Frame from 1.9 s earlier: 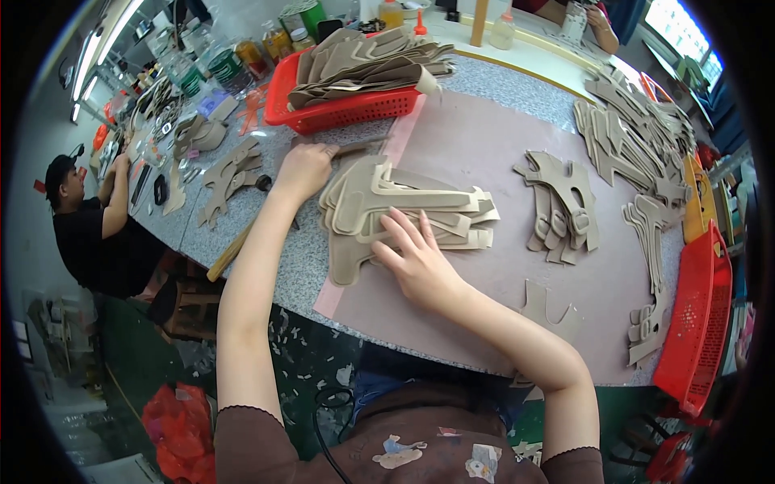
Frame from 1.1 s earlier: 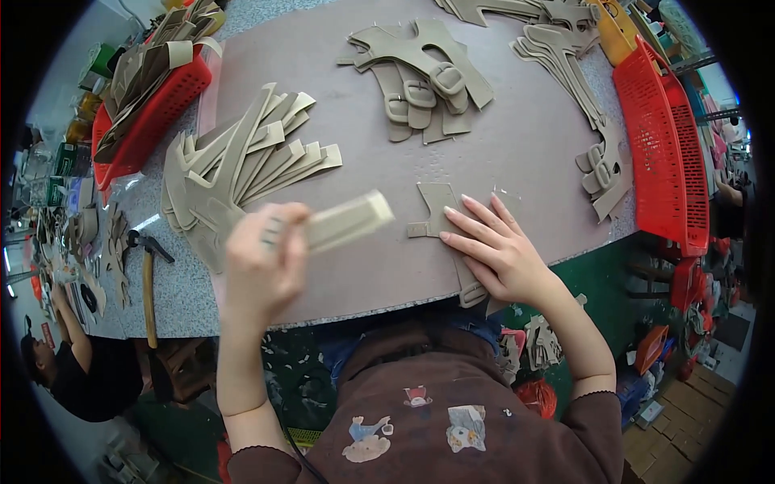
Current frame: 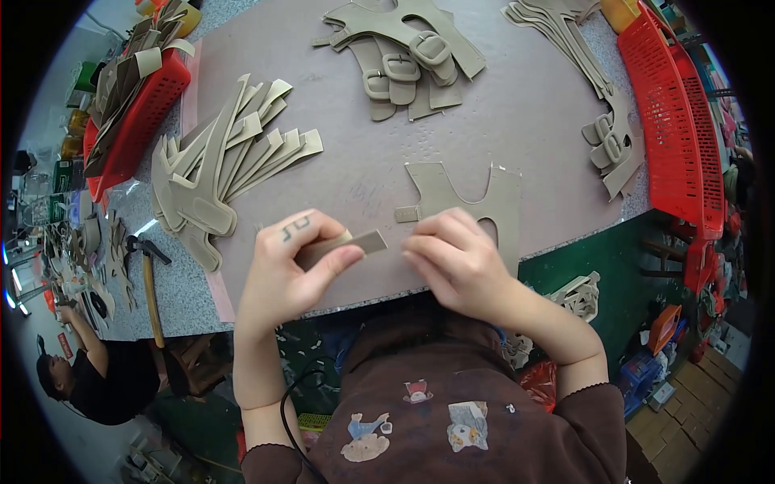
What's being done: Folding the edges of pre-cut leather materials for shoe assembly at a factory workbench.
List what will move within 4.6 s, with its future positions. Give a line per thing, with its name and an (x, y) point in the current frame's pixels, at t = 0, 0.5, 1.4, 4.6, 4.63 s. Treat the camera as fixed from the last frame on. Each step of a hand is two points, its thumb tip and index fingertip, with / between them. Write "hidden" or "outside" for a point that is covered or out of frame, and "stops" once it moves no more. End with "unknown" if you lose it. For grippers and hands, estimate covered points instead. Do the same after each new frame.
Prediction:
beige T-shaped leather strap: (327, 250) (339, 229) (355, 239) (569, 49) (569, 49)
beige leather upper with buckle: (470, 209) (470, 214) (468, 216) (617, 119) (617, 119)
beige T-shaped leather strap: (216, 155) (216, 155) (216, 155) (328, 220) (331, 220)
left hand: (359, 260)/(350, 253) (372, 221)/(359, 224) (365, 235)/(359, 227) (366, 223)/(357, 219) (365, 219)/(356, 216)
right hand: (407, 266)/(401, 257) (426, 243)/(414, 224) (458, 243)/(444, 211) (422, 234)/(411, 218) (423, 234)/(412, 217)

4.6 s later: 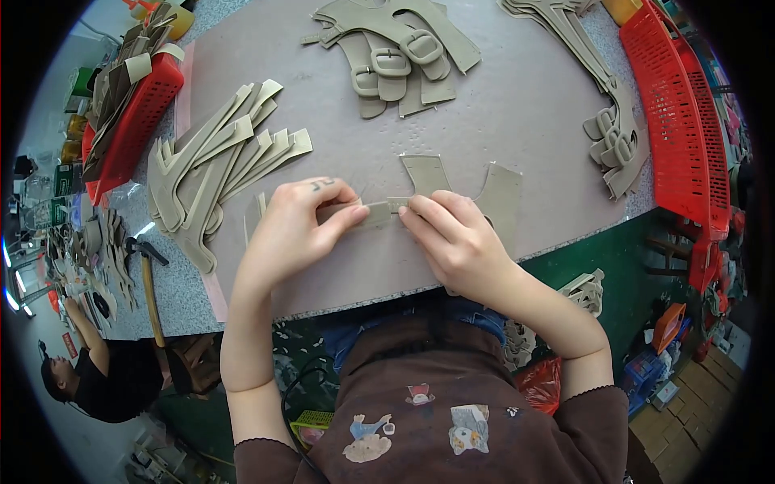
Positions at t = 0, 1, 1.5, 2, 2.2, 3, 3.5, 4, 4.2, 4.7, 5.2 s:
beige T-shaped leather strap: (325, 218) (332, 205) (331, 232) (314, 242) (326, 236) (565, 26) stops
beige leather upper with buckle: (397, 22) (397, 22) (397, 22) (397, 22) (397, 22) (400, 21) (427, 45) (430, 195) (432, 198) (438, 203) (439, 200)
beige leather upper with buckle: (466, 212) (467, 211) (441, 230) (423, 240) (448, 233) (622, 106) stops
beige T-shaped leather strap: hidden hidden hidden hidden hidden (205, 153) (193, 158) (223, 159) (314, 237) (315, 218) (317, 220)
left hand: (358, 217)/(350, 214) (363, 208)/(353, 204) (345, 238)/(353, 217) (282, 254)/(271, 227) (261, 251)/(243, 246) (388, 236)/(403, 203) (247, 158)/(245, 133) (273, 175)/(267, 153) (351, 252)/(346, 238) (338, 215)/(330, 218) (344, 212)/(333, 217)
right hand: (418, 232)/(406, 215) (409, 237)/(395, 210) (443, 227)/(428, 172) (420, 239)/(393, 199) (437, 239)/(415, 200) (455, 35)/(466, 25) (456, 84)/(467, 71) (431, 219)/(425, 193) (393, 232)/(373, 211) (401, 237)/(386, 208) (407, 239)/(388, 210)

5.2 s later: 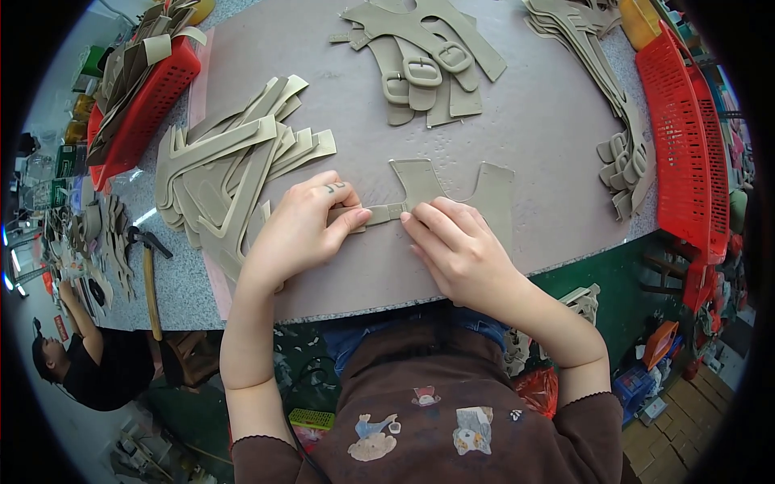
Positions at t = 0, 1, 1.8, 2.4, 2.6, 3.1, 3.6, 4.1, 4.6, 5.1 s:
beige leather upper with buckle: (458, 212) (460, 225) (516, 225) (639, 134) stops
beige T-shaped leather strap: (333, 223) (347, 231) (379, 216) (602, 65) stops
beige T-shaped leather strap: (218, 145) (218, 145) (218, 145) (218, 145) (218, 145) (207, 152) (211, 156) (378, 311) (357, 286) (348, 256)
beige leather upper with buckle: (430, 31) (430, 31) (430, 31) (430, 31) (428, 27) (485, 188) (471, 241) (474, 230) stops
left hand: (360, 217)/(348, 220) (365, 242)/(375, 215) (293, 234)/(276, 217) (409, 224)/(418, 179) (401, 227)/(412, 192) (237, 158)/(236, 142) (228, 177)/(227, 150) (397, 309)/(394, 303) (384, 294)/(372, 290) (379, 250)/(368, 252)
right hand: (422, 247)/(406, 218) (446, 222)/(432, 158) (504, 225)/(497, 179) (613, 89)/(623, 74) (448, 43)/(469, 36) (496, 208)/(513, 178) (487, 274)/(492, 256) (423, 294)/(415, 303) (418, 297)/(415, 288) (431, 275)/(418, 250)

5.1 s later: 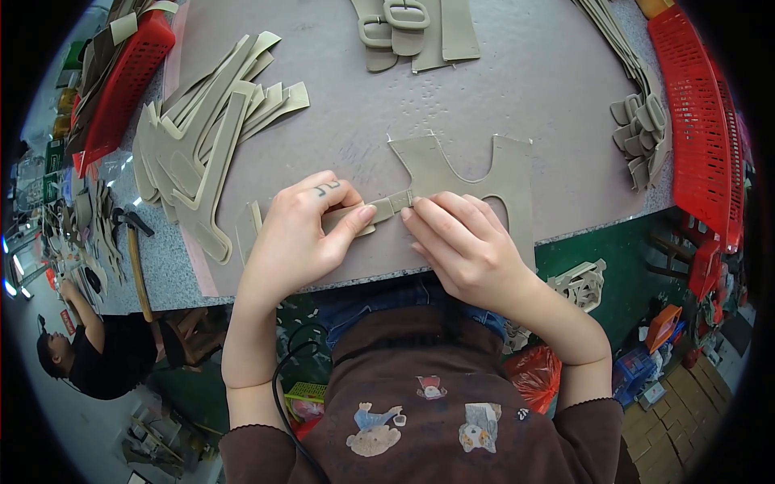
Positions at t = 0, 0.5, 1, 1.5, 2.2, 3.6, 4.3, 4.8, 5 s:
beige T-shaped leather strap: (327, 221) (326, 222) (341, 223) (417, 133) (608, 20) stops
beige leather upper with buckle: (466, 190) (467, 192) (465, 197) (568, 135) (654, 98) stops
beige T-shaped leather strap: (220, 163) (220, 163) (220, 163) (220, 163) (220, 163) (352, 216) (326, 216) (325, 211) (320, 215)
beige leather upper with buckle: (412, 7) (412, 7) (412, 7) (412, 7) (412, 7) (412, 7) (459, 178) (458, 175) (453, 176)
left hand: (363, 214)/(351, 217) (365, 212)/(355, 214) (385, 226)/(377, 226) (415, 172)/(404, 116) (387, 226)/(401, 196) (377, 221)/(367, 221) (356, 207)/(338, 210) (357, 198)/(341, 201) (359, 200)/(347, 202)
right hand: (423, 242)/(408, 213) (412, 237)/(392, 202) (458, 205)/(443, 122) (568, 151)/(595, 71) (530, 6)/outside (444, 207)/(434, 186) (417, 230)/(399, 199) (409, 229)/(389, 194) (417, 206)/(395, 160)

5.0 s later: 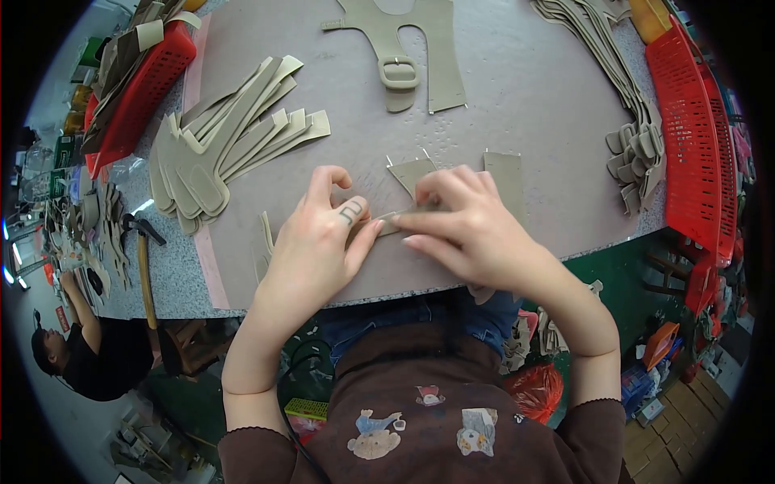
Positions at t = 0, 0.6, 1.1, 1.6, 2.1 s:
beige T-shaped leather strap: (333, 236) (332, 234) (374, 199) (616, 46) (616, 46)
beige leather upper with buckle: (460, 206) (462, 216) (500, 214) (648, 138) (653, 128)
left hand: (371, 224)/(359, 224) (385, 259)/(402, 227) (270, 217)/(256, 216) (473, 210)/(497, 182) (403, 184)/(405, 174)
right hand: (424, 230)/(406, 187) (448, 206)/(424, 149) (500, 208)/(489, 151) (660, 117)/(670, 105) (378, 59)/(372, 22)

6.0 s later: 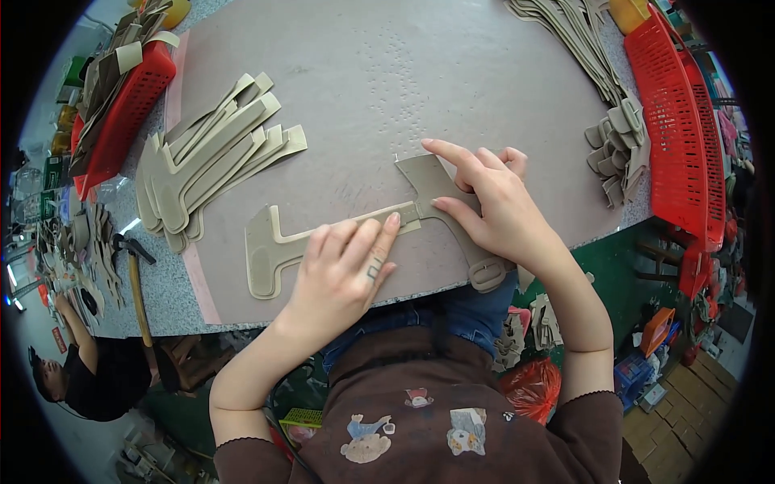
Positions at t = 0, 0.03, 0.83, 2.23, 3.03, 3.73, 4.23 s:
beige T-shaped leather strap: (333, 237) (333, 237) outside (580, 33) stops
beige leather upper with buckle: (458, 208) (457, 208) (651, 109) (624, 124) stops
stack of beige buckled leather uppers: (99, 242) (99, 242) (99, 242) (101, 254) (105, 225) (433, 64) (447, 67)
beige T-shaped leather strap: hidden hidden hidden (234, 142) (229, 140) (224, 138) (260, 187)
left hand: (383, 254)/(398, 224) (383, 254)/(400, 223) (387, 46)/outside (122, 264)/(104, 254) (136, 217)/(92, 191) (240, 140)/(232, 122) (282, 189)/(284, 165)
right hand: (446, 200)/(426, 147) (444, 200)/(423, 148) (646, 91)/(649, 63) (428, 170)/(402, 139) (434, 148)/(418, 115) (492, 118)/(489, 85) (491, 78)/(486, 55)

